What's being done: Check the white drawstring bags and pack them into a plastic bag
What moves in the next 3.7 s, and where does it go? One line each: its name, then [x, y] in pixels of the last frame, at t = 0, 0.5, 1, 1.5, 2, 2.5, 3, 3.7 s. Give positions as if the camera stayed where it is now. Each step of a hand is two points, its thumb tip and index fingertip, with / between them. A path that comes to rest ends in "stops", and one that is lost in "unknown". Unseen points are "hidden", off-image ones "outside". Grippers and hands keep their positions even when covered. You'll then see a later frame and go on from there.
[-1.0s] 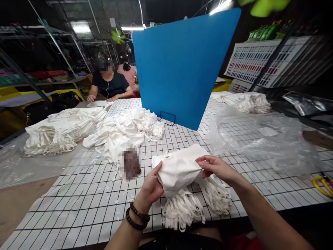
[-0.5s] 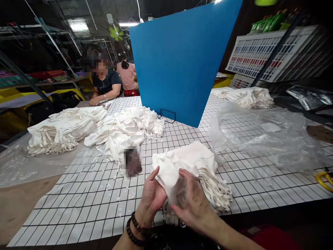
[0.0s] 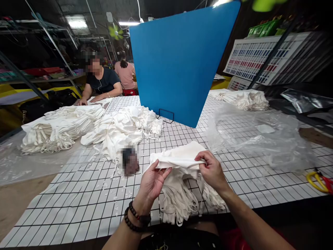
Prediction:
white fabric piece with straps: [177, 165] [182, 166] [182, 166] [183, 165] [182, 167] [185, 164] [185, 148] [187, 142]
left hand: [158, 160]/[159, 157] [151, 153]/[155, 154] [164, 152]/[163, 151] [171, 172]/[172, 160] [169, 156]/[172, 153] [171, 152]/[173, 148] [160, 131]/[164, 131] [156, 128]/[154, 131]
right hand: [203, 164]/[197, 159] [199, 150]/[196, 154] [195, 156]/[195, 160] [194, 179]/[197, 174] [186, 175]/[189, 168] [197, 150]/[196, 148] [213, 155]/[212, 152] [218, 136]/[220, 134]

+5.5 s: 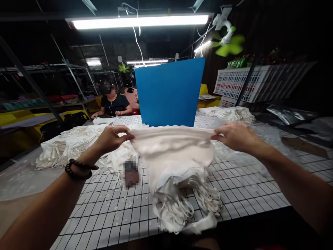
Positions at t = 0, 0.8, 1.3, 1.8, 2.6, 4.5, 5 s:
white fabric piece with straps: [173, 147] [227, 202] [233, 238] [202, 183] [175, 174] stops
smartphone: [132, 174] [132, 174] [132, 174] [132, 174] [132, 174] [131, 175] [122, 174]
left hand: [135, 140]/[133, 140] [144, 179]/[134, 170] [176, 230]/[176, 227] [160, 180]/[160, 181] [150, 168]/[149, 169] [136, 168]/[123, 168] [128, 165]/[114, 165]

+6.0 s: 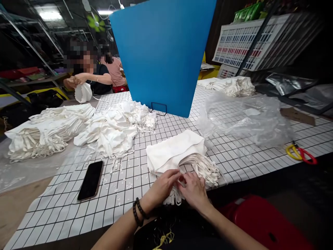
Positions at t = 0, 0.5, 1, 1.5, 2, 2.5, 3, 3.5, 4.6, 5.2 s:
left hand: [175, 182]/[185, 175] [177, 181]/[182, 174] [177, 180]/[182, 174] [178, 182]/[184, 176] [177, 173]/[182, 177] [175, 173]/[177, 169] [170, 171]/[172, 173] [167, 160]/[171, 154] [167, 161]/[171, 154] [166, 164]/[165, 147]
right hand: [178, 180]/[181, 182] [185, 187]/[190, 194] [239, 206]/[240, 218] [221, 183]/[215, 196] [181, 176]/[178, 170] [178, 170]/[175, 173] [174, 169]/[174, 174] [172, 161]/[172, 163] [171, 155]/[173, 160] [211, 160]/[211, 158]

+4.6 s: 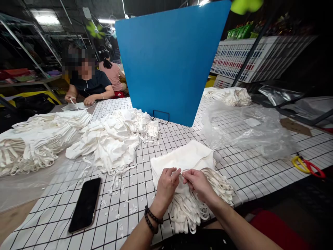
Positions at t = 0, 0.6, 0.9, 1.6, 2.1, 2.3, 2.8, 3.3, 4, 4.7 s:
white fabric piece with straps: [182, 159] [187, 161] [184, 163] [191, 165] [204, 167] [198, 166] [192, 163] [191, 163] [188, 162] [179, 161]
left hand: [176, 177]/[181, 169] [177, 181]/[175, 162] [211, 173]/[218, 163] [213, 172]/[219, 169] [242, 186]/[242, 170] [240, 183]/[238, 178] [230, 190]/[230, 189] [227, 192]/[226, 195] [213, 171]/[212, 167] [199, 159]/[200, 158]
right hand: [183, 171]/[185, 178] [225, 176]/[223, 173] [218, 172]/[220, 173] [316, 221]/[296, 214] [264, 188]/[260, 197] [243, 185]/[246, 195] [231, 191]/[232, 198] [232, 192]/[234, 200] [222, 175]/[222, 179] [204, 157]/[205, 158]

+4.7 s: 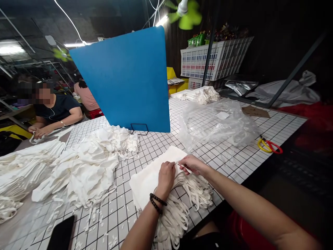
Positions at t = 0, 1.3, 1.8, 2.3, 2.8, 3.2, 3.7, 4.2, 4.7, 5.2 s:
white fabric piece with straps: hidden hidden hidden hidden [91, 187] [82, 188] [120, 166] [109, 158] [92, 166] [88, 162]
left hand: [174, 166]/[176, 165] [175, 167]/[176, 167] [175, 170]/[179, 162] [172, 173]/[172, 159] [87, 210]/[83, 204] [98, 188]/[101, 186] [105, 182]/[102, 177] [90, 147]/[97, 145] [62, 142]/[66, 148] [133, 178]/[116, 174]
right hand: [178, 163]/[179, 164] [176, 165]/[178, 166] [198, 168]/[197, 167] [200, 167]/[201, 163] [102, 182]/[106, 175] [96, 175]/[99, 179] [135, 148]/[131, 146] [108, 134]/[106, 134] [90, 134]/[98, 133] [32, 103]/[43, 109]

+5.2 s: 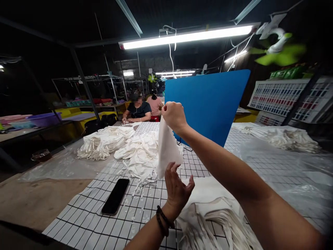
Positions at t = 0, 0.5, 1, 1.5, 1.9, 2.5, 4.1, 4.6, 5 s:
white fabric piece with straps: [168, 147] [169, 136] [170, 147] [178, 152] [172, 160] [175, 162] [229, 119] outside [253, 235]
left hand: [187, 175]/[179, 164] [159, 159]/[161, 154] [148, 137]/[147, 138] [145, 145]/[144, 148] [144, 152]/[148, 155] [158, 174]/[154, 168] [158, 104]/[159, 92] outside/[213, 237] [190, 220]/[186, 218]
right hand: [163, 107]/[163, 110] [174, 100]/[173, 94] [202, 137]/[200, 135] [204, 141]/[204, 139] [192, 150]/[193, 148] [163, 144]/[174, 140] [301, 87]/[289, 85] outside [316, 205]/[312, 202]

